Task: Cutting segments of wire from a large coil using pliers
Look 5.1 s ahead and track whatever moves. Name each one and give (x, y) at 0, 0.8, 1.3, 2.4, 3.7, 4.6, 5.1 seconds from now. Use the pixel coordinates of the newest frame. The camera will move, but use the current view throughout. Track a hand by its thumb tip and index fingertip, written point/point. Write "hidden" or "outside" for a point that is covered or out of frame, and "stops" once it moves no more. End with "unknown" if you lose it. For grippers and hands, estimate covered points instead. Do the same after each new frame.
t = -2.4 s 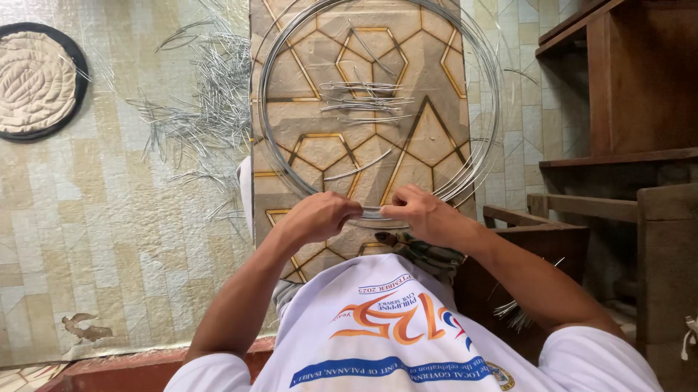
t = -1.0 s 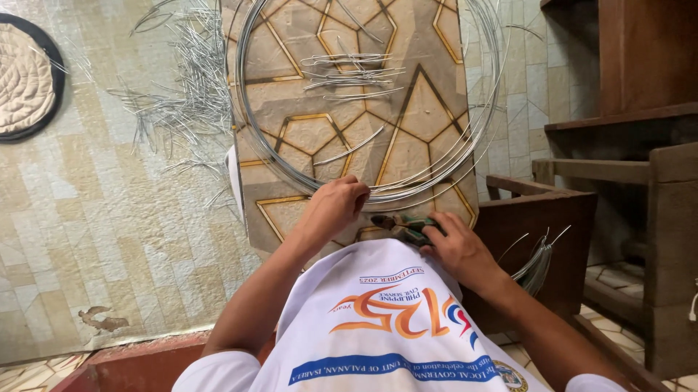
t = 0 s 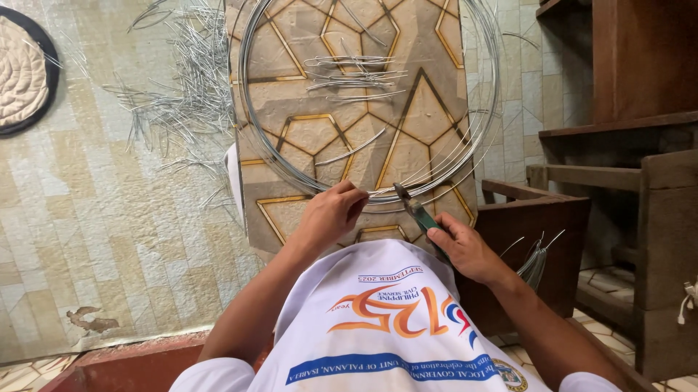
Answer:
green-handled cutting pliers: (421, 217) (417, 218) (414, 217) (416, 231) stops
left hand: (363, 206)/(363, 203) (365, 204)/(367, 203) (366, 203)/(363, 207) (354, 199)/(355, 198) (367, 220)/(366, 211) (371, 153)/(368, 149) (377, 199)/(373, 196)
right hand: (430, 229)/(429, 235) (426, 228)/(423, 236) (420, 229)/(419, 234) (421, 244)/(430, 233) (389, 196)/(385, 194) (390, 199)/(387, 196) (378, 194)/(381, 189)

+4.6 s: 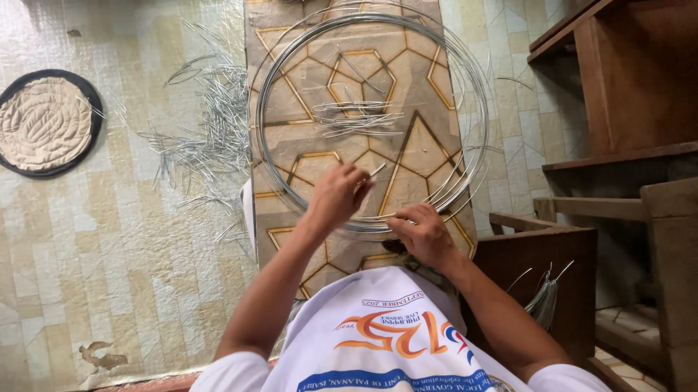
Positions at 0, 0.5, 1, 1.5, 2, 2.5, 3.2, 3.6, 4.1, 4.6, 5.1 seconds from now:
large coil of silver wire: (371, 122) (370, 121) (370, 122) (369, 123) (371, 124) (367, 123) (377, 119) (386, 117) (370, 117) (370, 117) (357, 115)
short curved wire segment: (365, 177) (365, 177) (355, 182) (330, 164) (364, 205) (351, 203) (323, 194) (325, 194) (320, 191) (344, 199) (334, 189)
left hand: (373, 184)/(371, 180) (380, 226)/(376, 223) (373, 178)/(372, 168) (334, 164)/(335, 154) (379, 206)/(386, 202) (351, 202)/(360, 202) (320, 192)/(332, 192) (321, 190)/(331, 191) (317, 188)/(327, 189) (345, 196)/(354, 195) (324, 184)/(330, 168)
right hand: (392, 226)/(389, 223) (381, 221)/(383, 217) (403, 209)/(401, 205) (400, 213)/(404, 206) (390, 205)/(391, 197) (462, 83)/(494, 73) (489, 154)/(485, 152) (465, 188)/(465, 188) (430, 215)/(427, 216) (373, 217)/(368, 199) (377, 212)/(380, 209)

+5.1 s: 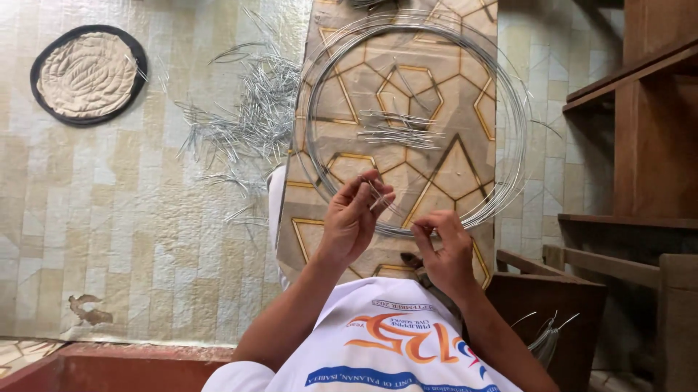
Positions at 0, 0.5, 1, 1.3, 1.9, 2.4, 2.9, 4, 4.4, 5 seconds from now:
short curved wire segment: (378, 194) (379, 200) (376, 206) (368, 199) (357, 192) (375, 213) (372, 213) (375, 226) (379, 207) (383, 179)
short curved wire segment: (376, 200) (382, 206) (379, 211) (379, 212) (378, 215) (377, 217) (374, 217) (377, 228) (379, 210) (383, 184)
left hand: (366, 187)/(375, 173) (368, 194)/(382, 180) (367, 196)/(380, 197) (356, 184)/(366, 187) (339, 175)/(349, 182) (394, 226)/(390, 216) (388, 218)/(384, 217) (386, 225)/(388, 223) (350, 170)/(352, 148) (386, 223)/(395, 216)
right hand: (413, 224)/(417, 222) (410, 226)/(422, 219) (404, 233)/(413, 226) (398, 233)/(402, 228) (401, 227)/(398, 223) (398, 225)/(393, 223) (407, 227)/(404, 223) (401, 225)/(396, 220) (401, 230)/(398, 229) (399, 220)/(394, 218)

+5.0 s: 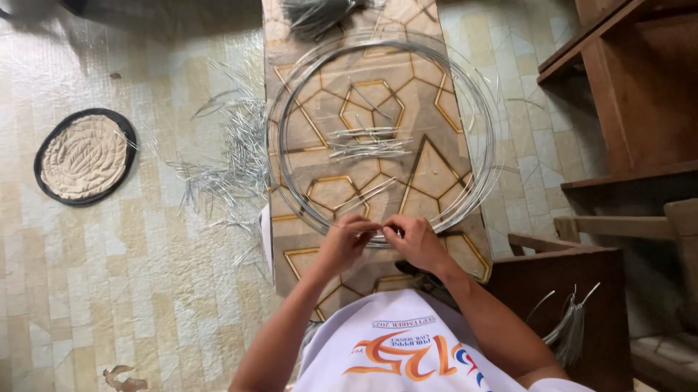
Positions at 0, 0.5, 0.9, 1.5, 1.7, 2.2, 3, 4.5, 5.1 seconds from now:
left hand: (374, 235)/(381, 227) (375, 234)/(378, 228) (378, 249)/(378, 233) (377, 238)/(377, 224) (371, 239)/(377, 233) (387, 235)/(386, 230) (398, 245)/(394, 246) (432, 228)/(426, 233) (454, 218)/(452, 218)
right hand: (384, 230)/(380, 229) (381, 228)/(381, 230) (380, 228)/(380, 231) (381, 228)/(385, 231) (385, 228)/(391, 220) (399, 233)/(423, 214) (399, 236)/(413, 228) (420, 235)/(419, 241) (398, 241)/(407, 232)

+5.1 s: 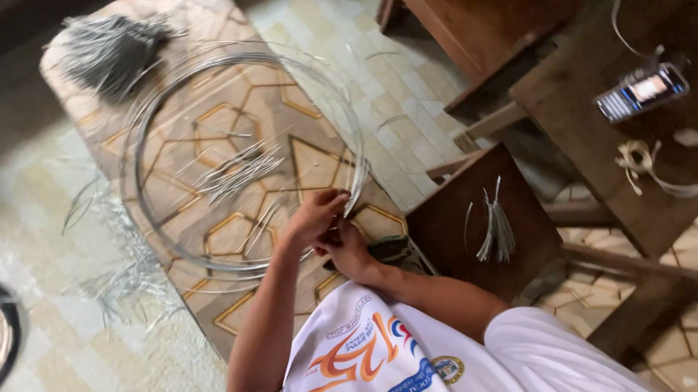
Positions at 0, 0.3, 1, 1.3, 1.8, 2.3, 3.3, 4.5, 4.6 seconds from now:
large coil of silver wire: (249, 161) (255, 160) (259, 160) (253, 160) (251, 158) (251, 154) (246, 179) stops
left hand: (347, 198)/(349, 197) (349, 201)/(346, 203) (353, 197)/(352, 201) (348, 198)/(346, 202) (324, 234)/(325, 239) (316, 253)/(315, 257) (285, 259)/(286, 259) (284, 280)/(276, 287) (284, 280)/(275, 285)
right hand: (319, 243)/(322, 230) (312, 237)/(319, 236) (312, 236)/(317, 235) (307, 243)/(316, 235) (330, 230)/(324, 216) (359, 126)/(376, 114) (369, 189)/(383, 181) (318, 247)/(313, 253) (316, 247)/(316, 254)

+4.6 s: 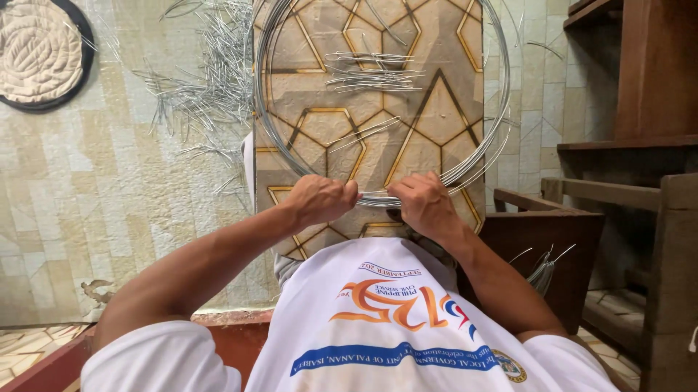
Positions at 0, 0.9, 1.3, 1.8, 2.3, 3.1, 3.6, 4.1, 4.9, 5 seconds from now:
large coil of silver wire: (383, 87) (383, 82) (384, 87) (383, 88) (381, 85) (384, 81) (382, 79) (378, 77) (365, 79) (363, 81)
green-handled cutting pliers: (408, 220) (408, 220) (408, 220) (408, 220) (408, 220) (408, 220) (421, 229) (428, 223) stops
left hand: (352, 199)/(341, 197) (359, 192)/(350, 194) (362, 192)/(352, 189) (361, 187)/(351, 188) (363, 192)/(366, 190) (365, 193)/(365, 191) (369, 187)/(361, 188) (369, 187)/(364, 188) (367, 190)/(359, 191) (368, 191)/(359, 192)
right hand: (397, 191)/(391, 196) (379, 196)/(380, 200) (380, 193)/(379, 193) (378, 191)/(375, 189) (388, 189)/(377, 183) (387, 200)/(387, 176) (421, 242)/(432, 231) (433, 226)/(432, 228) stops

